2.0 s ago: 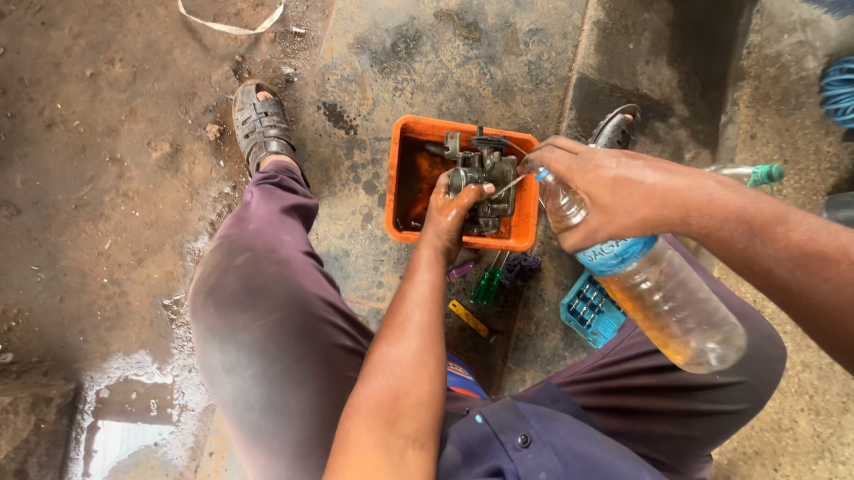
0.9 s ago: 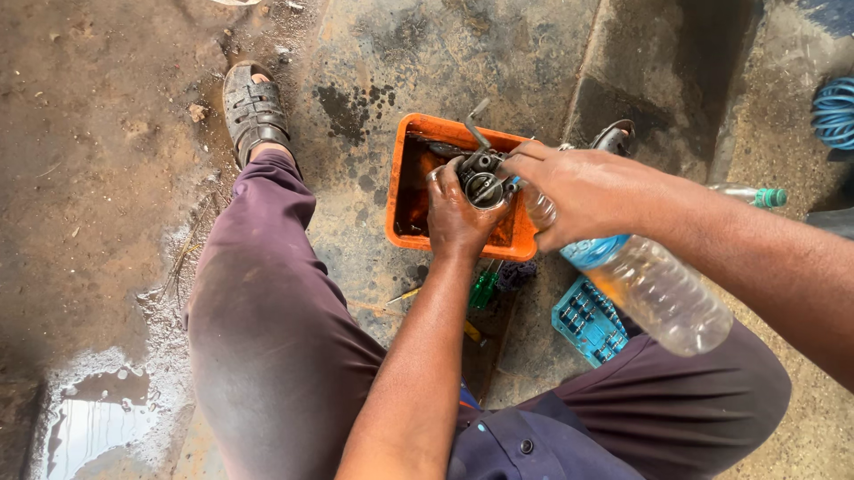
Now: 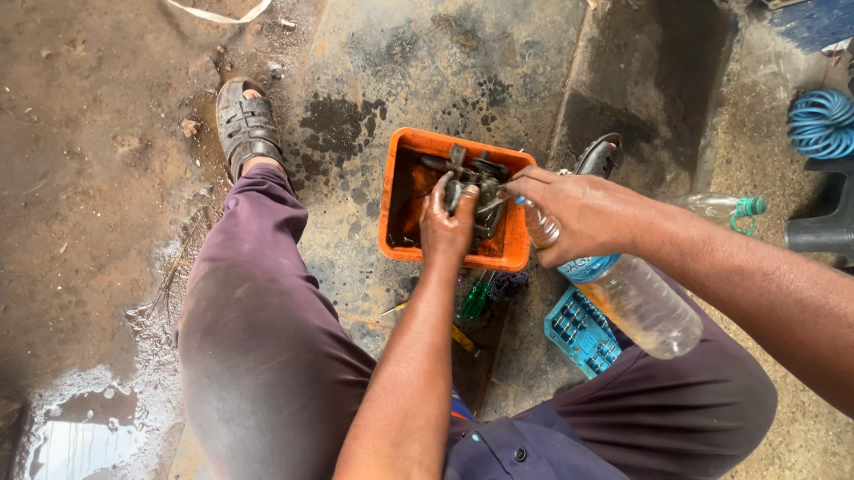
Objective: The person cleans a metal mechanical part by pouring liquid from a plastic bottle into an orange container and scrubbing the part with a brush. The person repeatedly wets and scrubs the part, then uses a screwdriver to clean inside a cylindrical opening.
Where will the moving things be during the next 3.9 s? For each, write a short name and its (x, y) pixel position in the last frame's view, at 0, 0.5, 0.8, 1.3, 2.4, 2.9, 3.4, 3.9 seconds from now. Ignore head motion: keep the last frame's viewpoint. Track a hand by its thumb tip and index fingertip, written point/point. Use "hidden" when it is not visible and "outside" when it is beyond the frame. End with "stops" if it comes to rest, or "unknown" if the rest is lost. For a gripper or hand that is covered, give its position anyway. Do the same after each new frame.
metal throttle body: (475, 191) (468, 197) (465, 194) (464, 191) (443, 202) (411, 208) (411, 196) (419, 194)
clear plastic bottle with blue label: (614, 280) (622, 282) (630, 287) (642, 263) (615, 240) (585, 130) hidden hidden
left hand: (474, 193)/(444, 178) (447, 174)/(458, 178) (444, 164)/(469, 174) (439, 171)/(461, 172) (410, 188)/(434, 180) (386, 199)/(405, 191) (371, 168)/(404, 170) (401, 178)/(390, 166)
right hand: (549, 260)/(509, 187) (548, 256)/(512, 184) (546, 267)/(499, 192) (560, 245)/(516, 168) (553, 264)/(543, 211) (543, 162)/(607, 121) (588, 107)/(614, 81) (447, 192)/(453, 176)

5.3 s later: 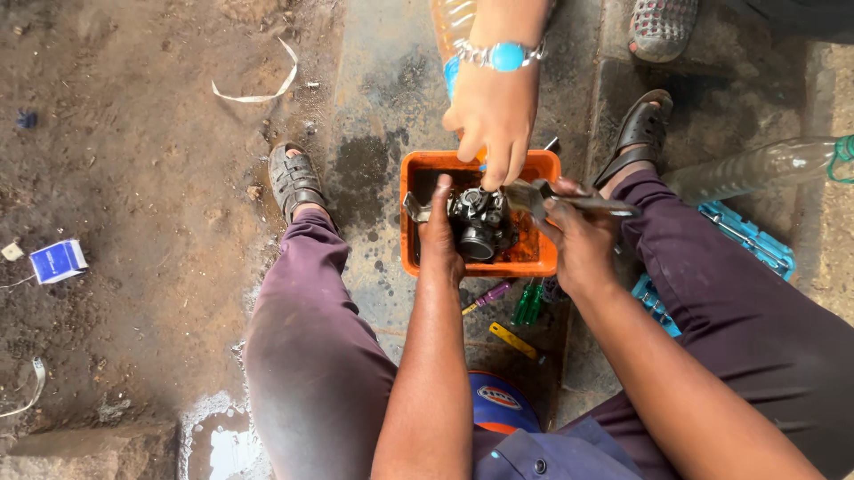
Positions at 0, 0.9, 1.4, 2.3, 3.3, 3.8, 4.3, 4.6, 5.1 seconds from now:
metal throttle body: (474, 220) (455, 215) (450, 218) (432, 213) (452, 215) (450, 212) (448, 214) (452, 202) (445, 209)
dark-handled cleaning brush: (567, 204) (532, 218) (531, 206) (496, 223) (542, 196) (547, 194) (530, 226) (536, 210) (521, 215)
left hand: (444, 185)/(452, 186) (414, 187)/(431, 182) (413, 191)/(429, 184) (406, 194)/(423, 187) (408, 192)/(424, 178) (395, 191)/(416, 180) (402, 182)/(420, 166) (402, 182)/(422, 163) (403, 187)/(419, 173)
right hand: (550, 204)/(560, 188) (509, 233)/(507, 223) (512, 218)/(511, 210) (486, 240)/(481, 226) (519, 201)/(521, 193) (512, 206)/(515, 201) (509, 214)/(508, 212) (515, 207)/(518, 199) (503, 225)/(498, 216)

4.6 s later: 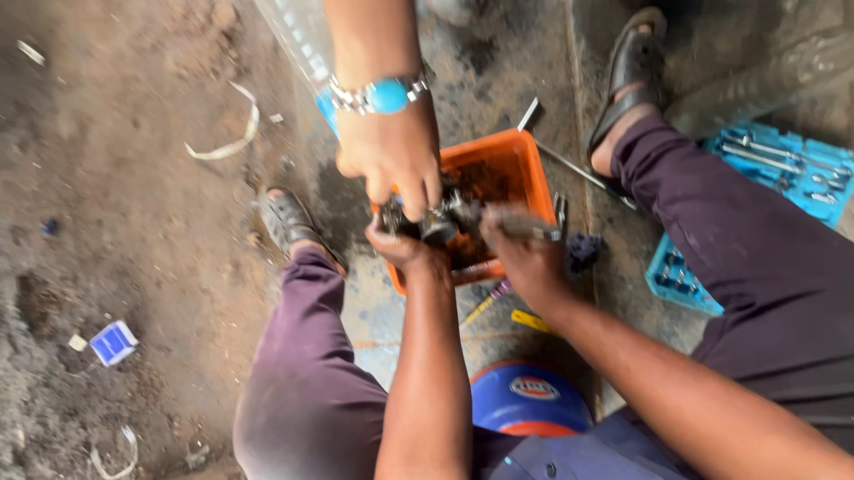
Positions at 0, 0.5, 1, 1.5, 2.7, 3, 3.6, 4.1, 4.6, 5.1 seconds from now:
dark-handled cleaning brush: (504, 223) (485, 236) (471, 249) (467, 240) (460, 238) (474, 248) (482, 251) (481, 243) (480, 230) (488, 229)
left hand: (372, 216)/(387, 190) (380, 216)/(393, 195) (381, 216)/(396, 197) (408, 213)/(418, 198) (396, 205)/(408, 196) (404, 203)/(422, 195) (409, 204)/(420, 196) (413, 205)/(421, 196) (417, 215)/(433, 206) (410, 212)/(411, 201)
right hand: (482, 223)/(485, 211) (471, 248)/(461, 243) (474, 241)/(470, 234) (468, 250)/(458, 239) (449, 253)/(451, 239) (447, 250)/(451, 238) (452, 243)/(456, 230) (461, 251)/(461, 239) (463, 243)/(466, 232) (457, 236)/(462, 225)

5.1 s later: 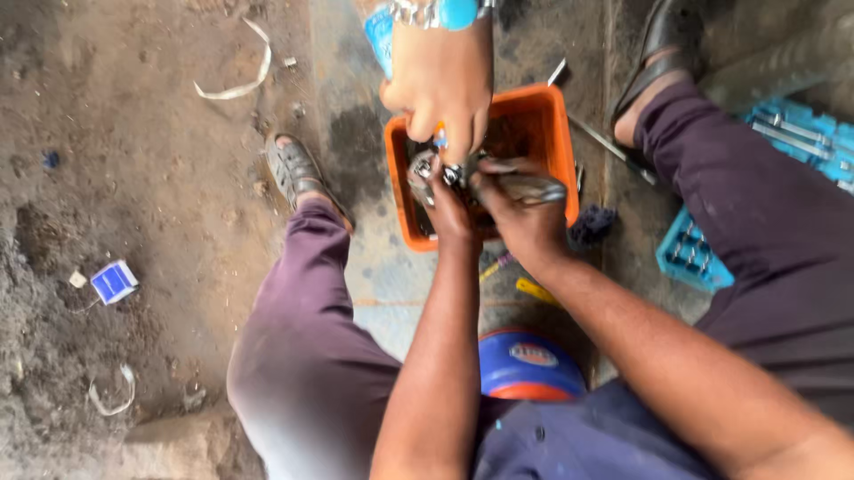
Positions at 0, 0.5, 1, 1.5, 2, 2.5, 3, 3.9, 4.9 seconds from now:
metal throttle body: (451, 180) (456, 177) (462, 185) (471, 186) (466, 189) (470, 176) (469, 177) (454, 186) (472, 198)
dark-handled cleaning brush: (515, 185) (500, 204) (516, 184) (521, 187) (524, 195) (526, 177) (522, 193) (568, 187) (527, 128)
left hand: (431, 163)/(432, 153) (431, 166)/(439, 155) (454, 168)/(456, 163) (455, 172)/(455, 160) (452, 169)/(445, 147) (454, 179)/(449, 142) (450, 176)/(442, 145) (407, 155)/(416, 145) (429, 148)/(443, 157)
right hand: (480, 190)/(487, 179) (481, 207)/(486, 195) (486, 183)/(493, 171) (493, 188)/(499, 177) (492, 179)/(498, 168) (498, 193)/(502, 182) (491, 194)/(494, 181) (533, 196)/(532, 175) (500, 146)/(496, 145)

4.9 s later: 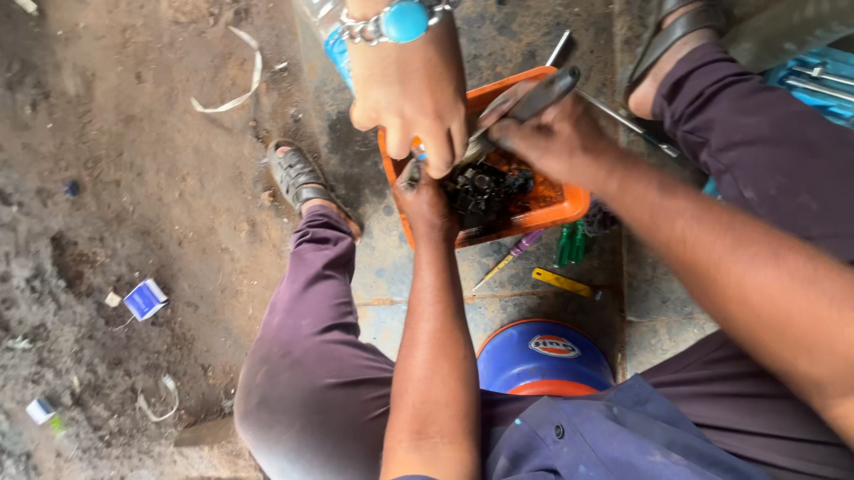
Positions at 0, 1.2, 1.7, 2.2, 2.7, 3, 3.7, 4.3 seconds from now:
metal throttle body: (472, 191) (456, 188) (459, 188) (448, 187) (447, 172) (449, 191) (437, 187) (461, 158)
dark-handled cleaning brush: (518, 113) (509, 142) (520, 135) (511, 190) (522, 198) (530, 211) (494, 156) (533, 130)
left hand: (421, 144)/(437, 151) (386, 151)/(408, 135) (388, 153)/(409, 133) (374, 152)/(394, 124) (372, 154)/(392, 130) (371, 149)/(386, 127) (348, 175)/(380, 127) (365, 191)/(421, 169)
right hand: (491, 137)/(487, 136) (482, 163)/(476, 138) (485, 165)/(478, 142) (491, 181)/(489, 143) (487, 211)/(486, 177) (483, 191)/(482, 156) (487, 183)/(470, 150) (499, 136)/(505, 110)

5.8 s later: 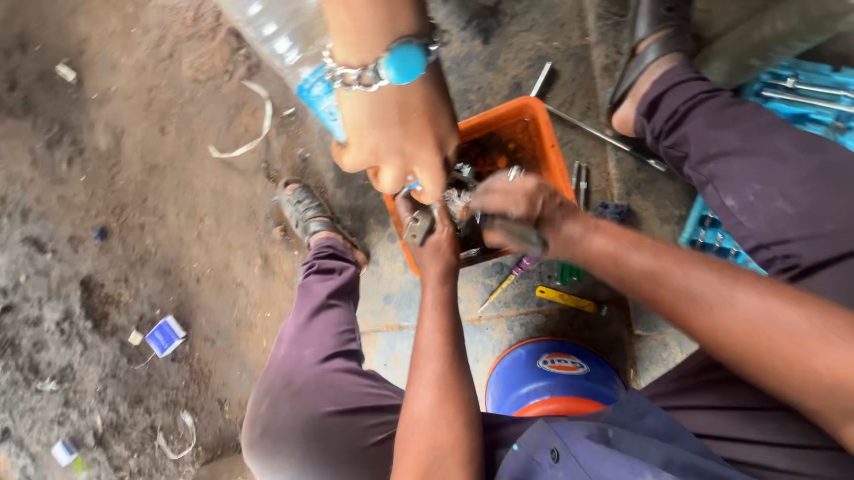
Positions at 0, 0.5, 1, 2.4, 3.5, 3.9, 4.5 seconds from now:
dark-handled cleaning brush: (494, 224) (496, 211) (491, 186) (551, 156) (500, 252) (501, 239) (499, 259)
left hand: (438, 189)/(422, 175) (436, 186)/(426, 181) (433, 190)/(435, 189) (420, 201)/(430, 194) (421, 183)/(426, 165) (417, 178)/(418, 170) (421, 177)/(406, 171)
right hand: (490, 210)/(473, 187) (485, 217)/(462, 199) (487, 204)/(463, 191) (514, 162)/(512, 146) (473, 231)/(466, 198) (467, 238)/(459, 215) (479, 242)/(478, 211)

